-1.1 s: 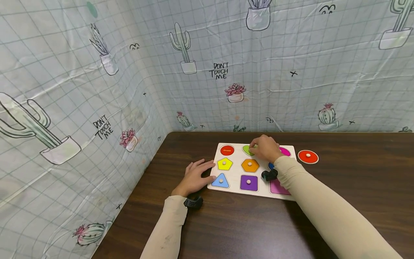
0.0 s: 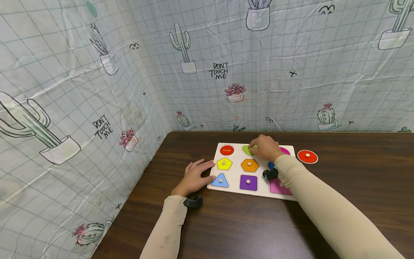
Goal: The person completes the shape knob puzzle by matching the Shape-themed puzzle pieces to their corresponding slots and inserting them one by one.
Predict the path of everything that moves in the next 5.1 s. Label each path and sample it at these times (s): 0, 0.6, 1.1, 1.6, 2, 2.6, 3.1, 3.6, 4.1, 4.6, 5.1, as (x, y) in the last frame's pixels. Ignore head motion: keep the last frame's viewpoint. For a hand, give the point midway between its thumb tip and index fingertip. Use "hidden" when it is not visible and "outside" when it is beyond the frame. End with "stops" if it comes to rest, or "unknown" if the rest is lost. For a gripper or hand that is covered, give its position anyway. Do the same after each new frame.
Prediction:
right hand: (250, 148) (250, 148) (250, 149) (250, 149) (251, 148) (252, 142) (256, 146) (273, 148) (294, 149) (305, 149) (316, 150)

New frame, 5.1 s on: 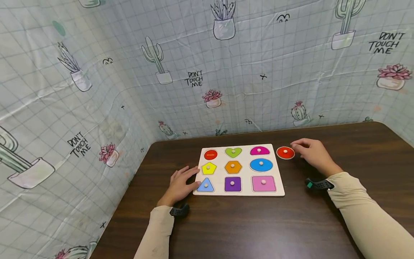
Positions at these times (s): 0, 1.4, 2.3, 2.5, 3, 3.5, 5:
right hand: (291, 145) (286, 152) (287, 154) (288, 153) (290, 151) (292, 151) (289, 148)

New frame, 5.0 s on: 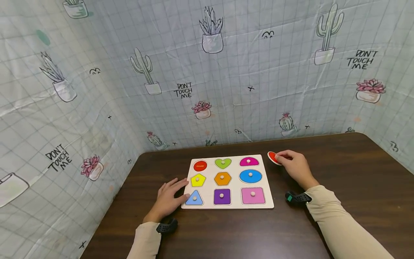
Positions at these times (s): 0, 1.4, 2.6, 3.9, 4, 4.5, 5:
red circle puzzle piece: (275, 158) (256, 154) (236, 155) (207, 156) (206, 155) (203, 158) (202, 160)
right hand: (276, 155) (257, 151) (237, 153) (209, 155) (207, 155) (205, 157) (204, 159)

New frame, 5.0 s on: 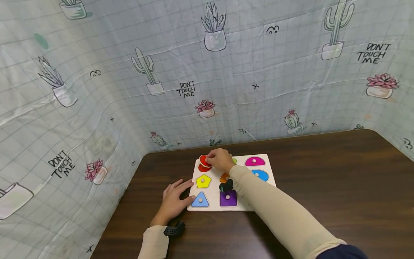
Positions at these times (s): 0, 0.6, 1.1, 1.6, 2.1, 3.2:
right hand: (208, 159) (207, 161) (207, 162) (206, 163) (206, 163) (218, 157)

